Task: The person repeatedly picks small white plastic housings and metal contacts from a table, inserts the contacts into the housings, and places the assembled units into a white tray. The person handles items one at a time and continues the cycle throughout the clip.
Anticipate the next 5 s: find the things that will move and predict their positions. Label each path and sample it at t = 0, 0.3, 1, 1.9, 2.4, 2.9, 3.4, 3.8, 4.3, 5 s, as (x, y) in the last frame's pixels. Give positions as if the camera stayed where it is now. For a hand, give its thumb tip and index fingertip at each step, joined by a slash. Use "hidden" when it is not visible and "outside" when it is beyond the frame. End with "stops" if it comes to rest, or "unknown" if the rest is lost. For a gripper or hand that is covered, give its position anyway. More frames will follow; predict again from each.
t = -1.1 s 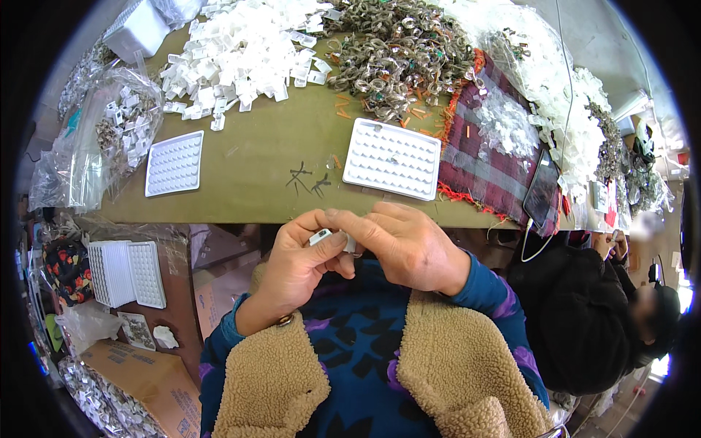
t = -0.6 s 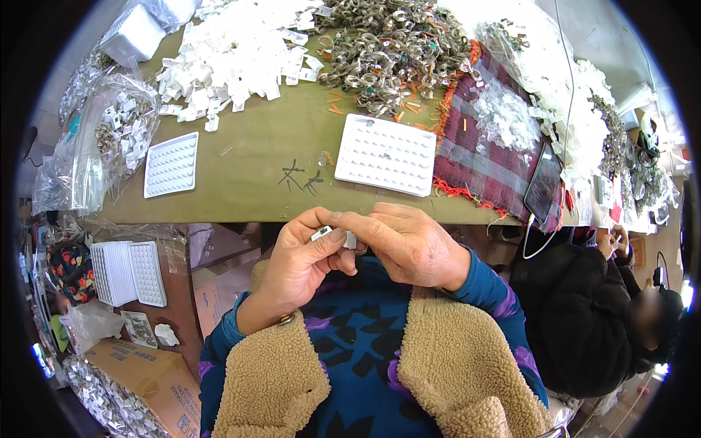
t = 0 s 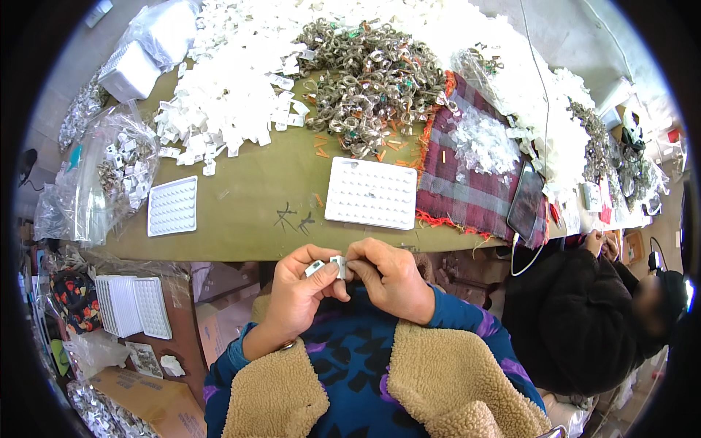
small white plastic housing: (338, 266) (329, 257) (284, 264) hidden hidden hidden hidden hidden hidden hidden
small white plastic housing: (314, 267) (306, 257) hidden hidden (285, 283) (262, 253) (264, 251) (266, 249) (268, 247) (271, 261)
open hinged white plastic housing: hidden hidden hidden hidden hidden hidden hidden (285, 157) (285, 229) (289, 242)
small bunch of metal contacts: hidden hidden hidden (301, 255) (292, 242) (341, 233) (342, 262) (344, 246) (311, 262) (304, 254)
left hand: (331, 264)/(337, 256) (316, 251)/(327, 248) (286, 234)/(297, 234) (278, 243)/(301, 238) (307, 266)/(302, 260) (294, 240)/(293, 239) (289, 121)/(290, 124) (284, 149)/(282, 158) (276, 233)/(282, 231) (290, 254)/(294, 243)
right hand: (352, 264)/(351, 259) (348, 251)/(344, 243) (327, 128)/(328, 127) (318, 263)/(313, 256) (320, 235)/(311, 244) (346, 227)/(349, 220) (344, 257)/(340, 253) (342, 240)/(340, 239) (313, 254)/(311, 250) (307, 265)/(306, 246)

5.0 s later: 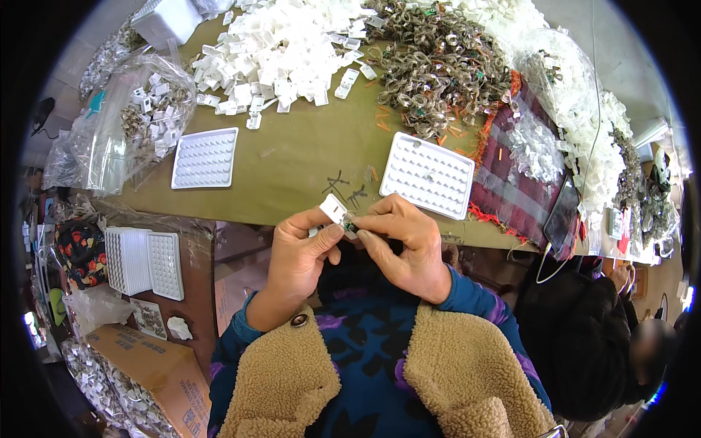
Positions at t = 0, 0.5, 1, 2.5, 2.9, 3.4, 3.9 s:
small white plastic housing: (314, 231) (323, 232) (321, 228) (321, 237) (326, 240) (338, 247) (327, 213)
open hinged white plastic housing: (337, 214) (342, 219) (339, 214) (336, 227) (344, 228) (362, 230) (350, 201)
small bunch of metal contacts: (354, 229) (361, 227) (355, 225) (386, 254) (391, 254) hidden hidden
left hand: (337, 226)/(341, 214) (344, 234)/(347, 217) (342, 226)/(345, 216) (336, 232)/(346, 219) (337, 238)/(352, 223) (360, 245)/(367, 234) (348, 213)/(356, 200)
right hand: (355, 241)/(358, 221) (361, 236)/(368, 237) (356, 237)/(357, 219) (366, 249)/(368, 246) (369, 250)/(375, 245) (379, 241)/(385, 234) (431, 186)/(436, 179)

